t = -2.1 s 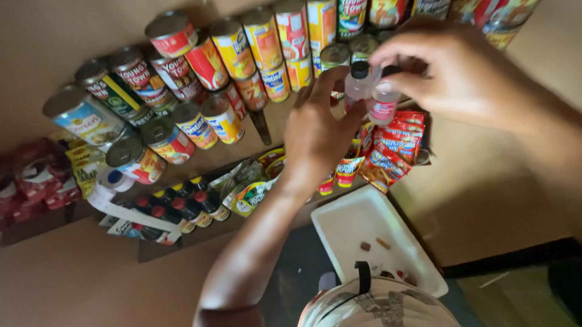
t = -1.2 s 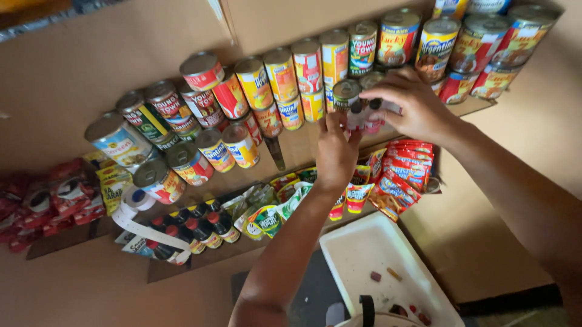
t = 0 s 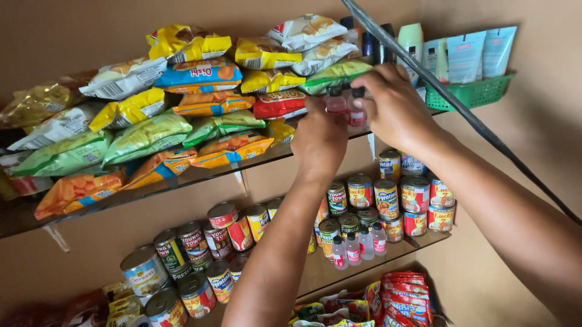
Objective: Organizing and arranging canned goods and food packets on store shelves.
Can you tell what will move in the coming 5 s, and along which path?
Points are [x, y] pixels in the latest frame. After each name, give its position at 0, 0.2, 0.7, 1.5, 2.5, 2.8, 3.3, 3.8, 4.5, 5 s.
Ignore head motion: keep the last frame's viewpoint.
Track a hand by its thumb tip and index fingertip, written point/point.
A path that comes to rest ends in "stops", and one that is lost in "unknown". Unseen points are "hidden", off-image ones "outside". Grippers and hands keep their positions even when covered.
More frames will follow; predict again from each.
small clear bottle with pink label: [336, 105] [338, 111] [330, 213] [312, 262] hidden hidden hidden [306, 250] stops
small clear bottle with pink label: [357, 111] [358, 118] [350, 214] [328, 263] [333, 254] stops
small clear bottle with pink label: hidden hidden hidden hidden [383, 92] [380, 89] [350, 159] [297, 270] [303, 266] [303, 253]
small clear bottle with pink label: hidden hidden hidden hidden [400, 94] [398, 91] [369, 151] [318, 272] [318, 274] [317, 258]
left hand: [341, 114]/[318, 106] [344, 122]/[319, 105] [340, 226]/[319, 201] [316, 266]/[304, 251] [388, 96]/[363, 89] [391, 101]/[360, 90] [355, 176]/[333, 148] [299, 283]/[285, 263] [300, 280]/[291, 256] [327, 132]/[313, 121]
right hand: [364, 101]/[357, 84] [366, 113]/[362, 96] [358, 204]/[349, 191] [328, 259]/[324, 248] [404, 73]/[411, 49] [398, 83]/[407, 63] [376, 158]/[373, 134] [312, 280]/[311, 257] [316, 281]/[312, 257] [380, 92]/[374, 75]

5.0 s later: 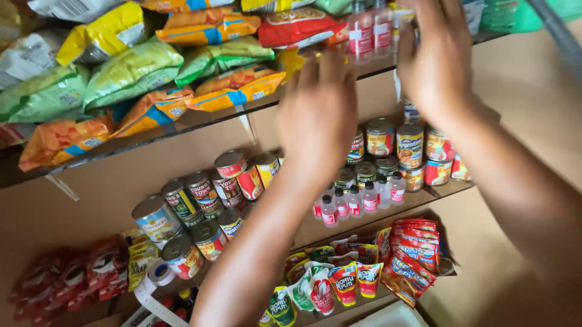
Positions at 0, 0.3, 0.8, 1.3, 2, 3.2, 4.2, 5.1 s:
small clear bottle with pink label: [360, 34] [340, 24] [333, 30] [347, 68] [305, 219] [276, 215] stops
small clear bottle with pink label: [382, 29] [363, 25] [355, 40] [379, 67] [322, 231] [284, 219] stops
wide red can with blue band: [182, 257] [182, 257] [182, 257] [182, 257] [182, 257] [182, 257] [100, 317] outside
slim yellow Argentina can: [231, 225] [231, 225] [231, 225] [231, 225] [231, 225] [231, 225] [231, 225] [102, 310]
yellow Argentina meat loaf can: [249, 239] [249, 239] [249, 239] [249, 239] [249, 239] [249, 239] [185, 260] [186, 246]
left hand: [349, 77]/[333, 63] [344, 45]/[341, 45] [337, 45]/[339, 34] [360, 72]/[327, 57] [305, 227]/[297, 220] outside/[269, 319] [163, 308]/[127, 301] outside
right hand: [412, 29]/[408, 7] [362, 12]/outside [348, 14]/outside [390, 46]/[399, 52] [313, 230]/[315, 219] [301, 277]/[299, 263] [217, 257]/[213, 242] [192, 283]/[187, 268]

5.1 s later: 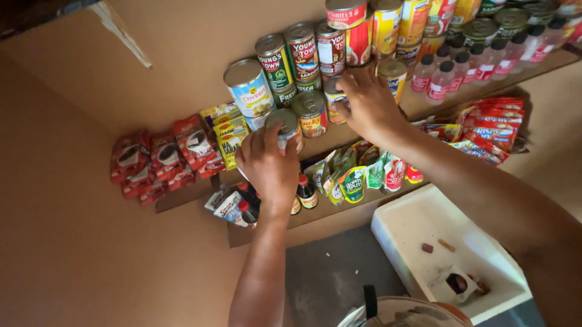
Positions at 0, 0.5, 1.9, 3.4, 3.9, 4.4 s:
wide red can with blue band: [286, 130] [334, 106] [373, 97] [381, 106] [383, 86] [383, 86]
Lucky 7 can: [311, 114] [311, 114] [336, 89] [351, 100] [348, 85] [348, 85]
slim yellow Argentina can: [337, 100] [395, 84] [413, 80] stops
left hand: [297, 139]/[278, 124] [337, 126]/[320, 107] [348, 103]/[324, 78] [362, 117]/[338, 84] [360, 119]/[341, 83] [279, 119]/[248, 100]
right hand: [337, 108]/[341, 89] [397, 95]/[404, 75] [375, 119]/[373, 91] [391, 128]/[391, 101] [390, 116]/[393, 87] [324, 140]/[322, 123]

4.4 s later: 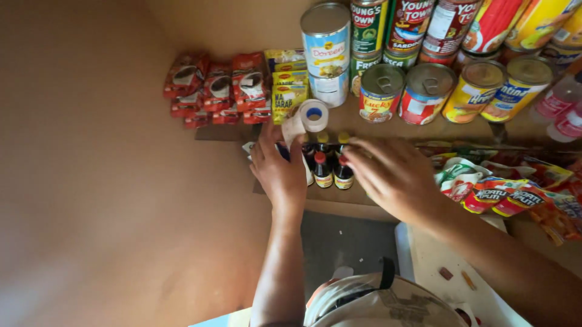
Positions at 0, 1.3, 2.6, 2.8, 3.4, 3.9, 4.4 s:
roll of white price labels: [314, 115] [305, 119] [314, 133] [317, 133] [320, 133] [325, 138] [309, 134]
left hand: [302, 139]/[269, 119] [275, 174]/[286, 179] [322, 221]/[321, 209] [333, 230]/[325, 202] [330, 228]/[328, 203] [340, 230]/[339, 203] [342, 224]/[340, 209]
right hand: [353, 166]/[352, 149] [318, 161]/[320, 134] [331, 219]/[328, 205] [336, 225]/[332, 211] [335, 223]/[341, 209] [353, 222]/[354, 213] [360, 210]/[357, 202]

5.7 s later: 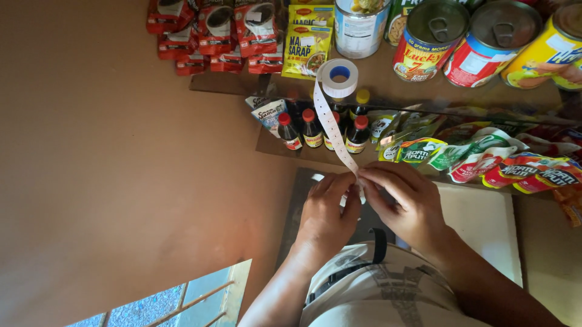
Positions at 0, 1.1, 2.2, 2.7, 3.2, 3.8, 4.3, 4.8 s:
roll of white price labels: [338, 77] [333, 75] [337, 75] [337, 75] [337, 75] [337, 75] [337, 75] [309, 92]
left hand: [355, 195]/[356, 180] [305, 180]/[299, 166] [355, 160]/[352, 141] [375, 140]/[371, 125] [377, 135]/[367, 122] [365, 129]/[360, 124] [361, 150]/[353, 145] [325, 169]/[306, 152]
right hand: [365, 183]/[365, 170] [403, 184]/[399, 177] [371, 128]/[373, 124] [376, 130]/[376, 128] [373, 127]/[373, 128] [365, 129]/[364, 128] [345, 145]/[344, 135] [319, 152]/[311, 143]

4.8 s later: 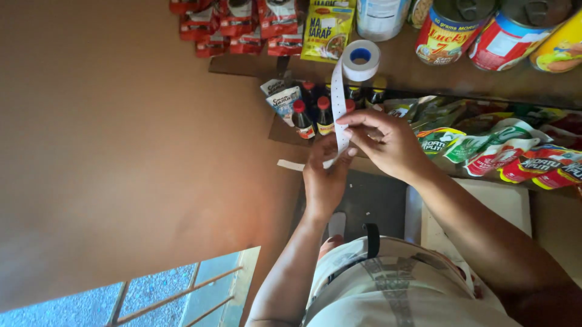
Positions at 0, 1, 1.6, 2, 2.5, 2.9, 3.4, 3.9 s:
roll of white price labels: [360, 60] [368, 67] [344, 56] [347, 43] [349, 46] [349, 53] [348, 57] [351, 76]
left hand: [353, 153]/[335, 135] [352, 189]/[324, 141] [343, 176]/[326, 136] [336, 160]/[315, 125] [332, 159]/[316, 126] [336, 161]/[330, 144] [347, 180]/[347, 169] [341, 187]/[345, 177]
right hand: [350, 134]/[343, 124] [364, 186]/[359, 173] [386, 129]/[382, 125] [359, 105]/[363, 103] [354, 112]/[358, 109] [364, 117]/[361, 108] [354, 179]/[350, 162] [356, 186]/[355, 174]

